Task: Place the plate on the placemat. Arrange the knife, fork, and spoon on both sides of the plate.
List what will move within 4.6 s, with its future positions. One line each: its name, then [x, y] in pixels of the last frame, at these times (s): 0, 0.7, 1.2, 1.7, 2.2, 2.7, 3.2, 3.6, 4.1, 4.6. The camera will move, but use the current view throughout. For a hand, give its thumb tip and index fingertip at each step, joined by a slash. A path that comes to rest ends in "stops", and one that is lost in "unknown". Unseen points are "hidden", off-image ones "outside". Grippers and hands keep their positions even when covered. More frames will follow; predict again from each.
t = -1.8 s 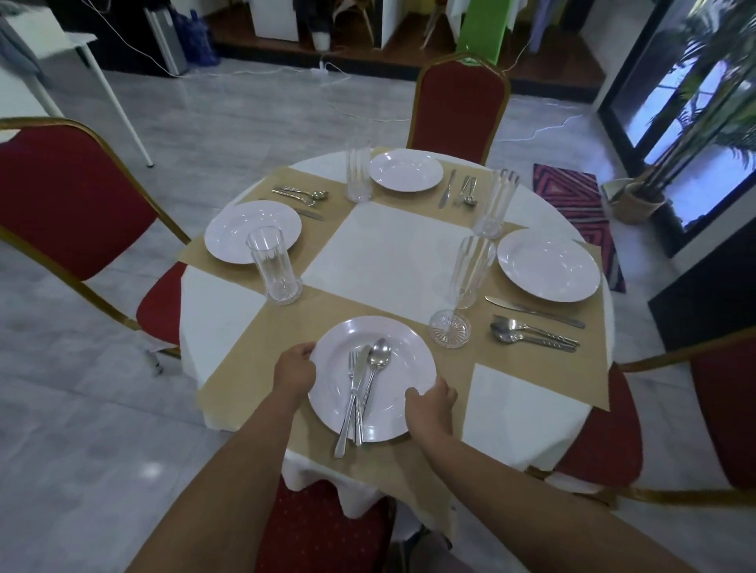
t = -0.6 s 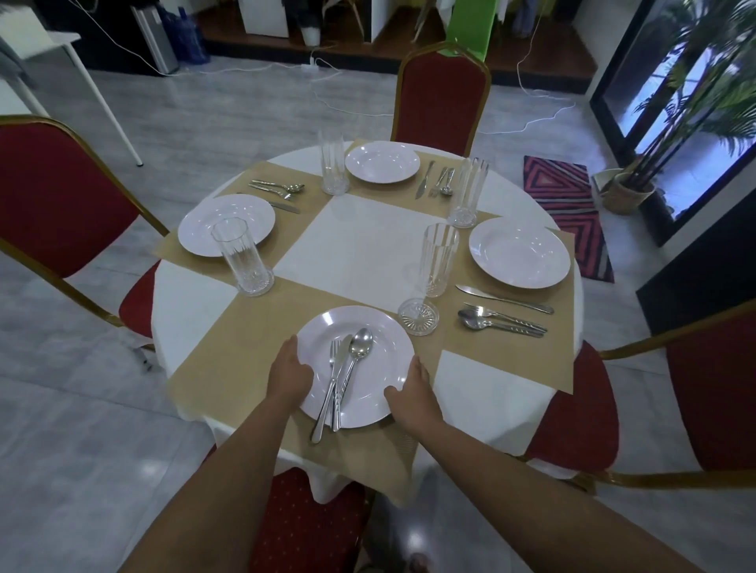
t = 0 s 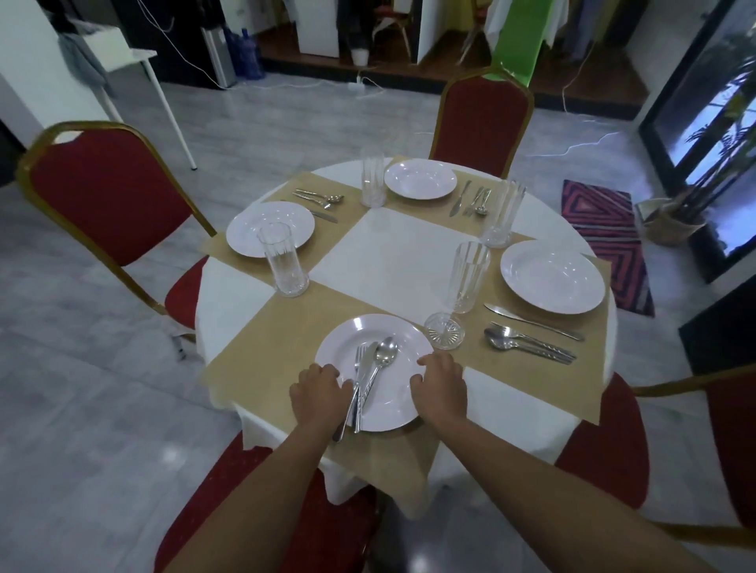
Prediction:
steel table knife: [356, 391] [356, 391] [358, 394] [368, 391] [408, 378] [425, 381] [421, 383] [424, 391] [396, 373] [333, 353]
steel fork: [358, 383] [358, 383] [358, 383] [358, 383] [370, 380] [362, 359] [385, 376] [376, 385] [342, 373] [281, 360]
steel spoon: [372, 377] [372, 377] [372, 377] [372, 377] [372, 377] [372, 377] [378, 369] [372, 379] [335, 370] [272, 355]
left hand: [347, 377]/[335, 371] [348, 393]/[346, 399] [333, 382]/[337, 377] [328, 387]/[335, 388] [376, 373]/[363, 386] [357, 371]/[358, 379] [382, 377]/[382, 387] [381, 381]/[360, 364] [345, 379]/[345, 382] [284, 360]/[280, 361]
right hand: [421, 374]/[420, 357] [387, 379]/[387, 383] [346, 379]/[369, 376] [363, 378]/[368, 381] [404, 362]/[402, 371] [423, 375]/[421, 380] [419, 391]/[423, 386] [420, 400]/[422, 392] [390, 384]/[392, 382] [319, 364]/[320, 361]

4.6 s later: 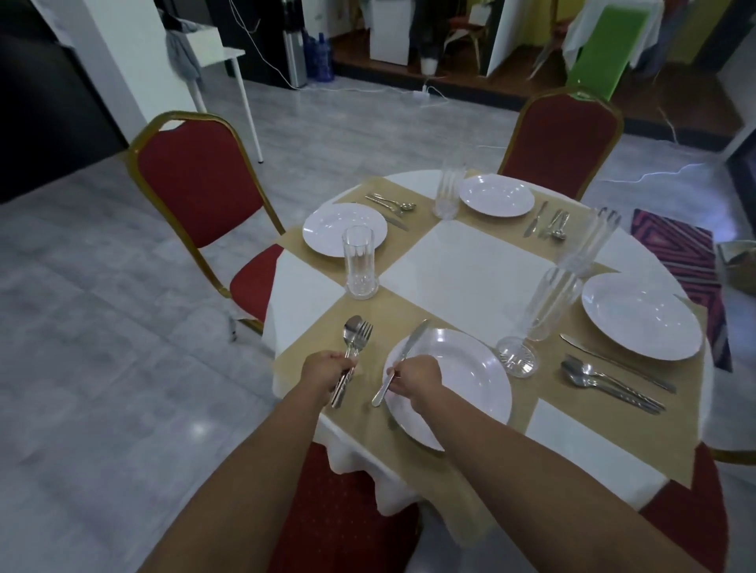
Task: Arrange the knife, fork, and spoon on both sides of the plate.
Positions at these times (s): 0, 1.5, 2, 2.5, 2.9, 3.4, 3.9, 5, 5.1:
steel table knife: [399, 362] [357, 347] [361, 347] [363, 346] [372, 352] stops
steel fork: [351, 362] [330, 349] [329, 353] [328, 357] [326, 355] [326, 355] [315, 354] [296, 363] [297, 363]
steel spoon: [346, 356] [319, 337] [318, 341] [317, 345] [315, 344] [314, 345] [302, 345] [285, 355] [285, 355]
left hand: [357, 363]/[352, 363] [333, 344]/[327, 343] [332, 347]/[327, 349] [329, 351]/[327, 352] [327, 350]/[325, 351] [325, 351]/[324, 350] [314, 352]/[315, 354] [297, 361]/[297, 363] [297, 362]/[297, 364]
right hand: [390, 372]/[393, 369] [342, 367]/[361, 357] [335, 367]/[360, 349] [338, 371]/[365, 347] [343, 378]/[373, 364] [348, 383]/[377, 371] [349, 381]/[379, 370] [340, 382]/[375, 373] [340, 381]/[375, 372]

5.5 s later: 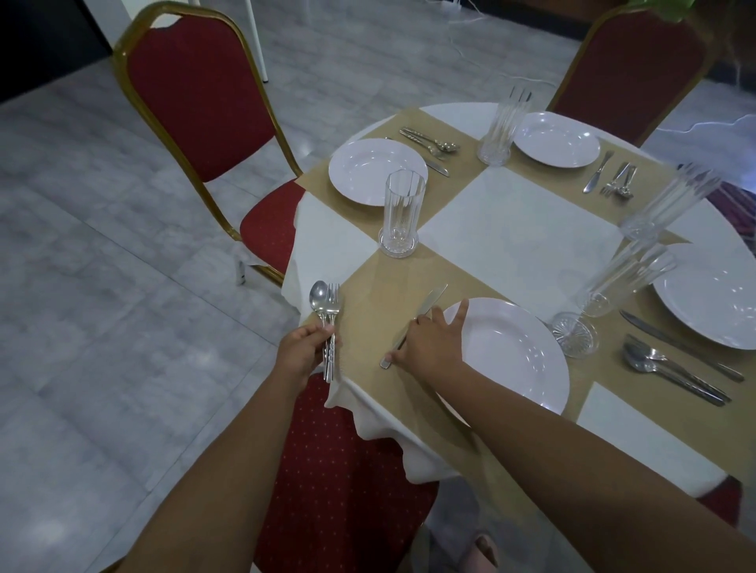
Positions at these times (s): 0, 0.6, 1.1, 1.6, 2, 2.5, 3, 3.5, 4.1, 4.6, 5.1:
steel fork: [332, 331] [372, 330] [391, 315] [399, 307] [395, 306] [394, 307] stops
steel spoon: [324, 327] [365, 325] [381, 315] [378, 295] [383, 294] [385, 295] [385, 297] [385, 300] stops
left hand: [334, 332]/[333, 333] [373, 332]/[375, 326] [388, 323]/[388, 318] [380, 300]/[379, 293] [384, 296]/[383, 292] [382, 298]/[383, 291] [378, 303]/[381, 298] [376, 307]/[378, 303] [375, 308]/[376, 304] [375, 305]/[376, 300] [374, 316]/[373, 297]
right hand: [379, 353]/[416, 342] [409, 314]/[409, 330] [389, 307]/[401, 313] [407, 299]/[399, 294] [401, 300]/[399, 297] [391, 306]/[393, 309] [389, 310]/[390, 313] [391, 311]/[391, 317] [391, 313]/[386, 318] [393, 314]/[389, 316] [449, 293]/[446, 298]

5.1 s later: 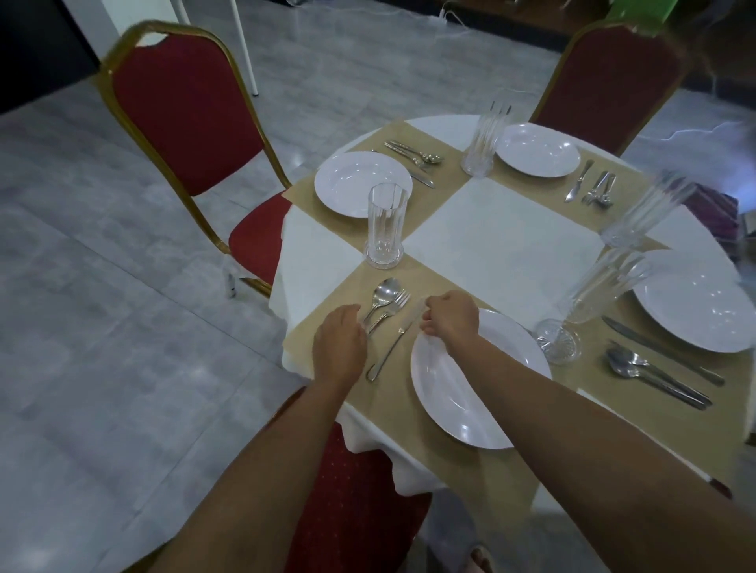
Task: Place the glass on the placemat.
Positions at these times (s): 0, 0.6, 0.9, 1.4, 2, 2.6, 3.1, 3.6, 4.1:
tall clear glass: [606, 286] [606, 286] [607, 285] [599, 280] [580, 293] [584, 312] [579, 317] stops
left hand: [359, 329]/[358, 309] [406, 408]/[380, 389] [423, 418]/[390, 394] [426, 417]/[390, 392] [438, 424]/[395, 398] [437, 431]/[403, 409] stops
right hand: [433, 304]/[429, 309] [580, 321]/[592, 327] [579, 312]/[613, 307] [574, 304]/[611, 298] [560, 318]/[588, 302] [569, 342]/[594, 327] [564, 347]/[589, 330] [558, 345]/[587, 326] [576, 354]/[589, 328]

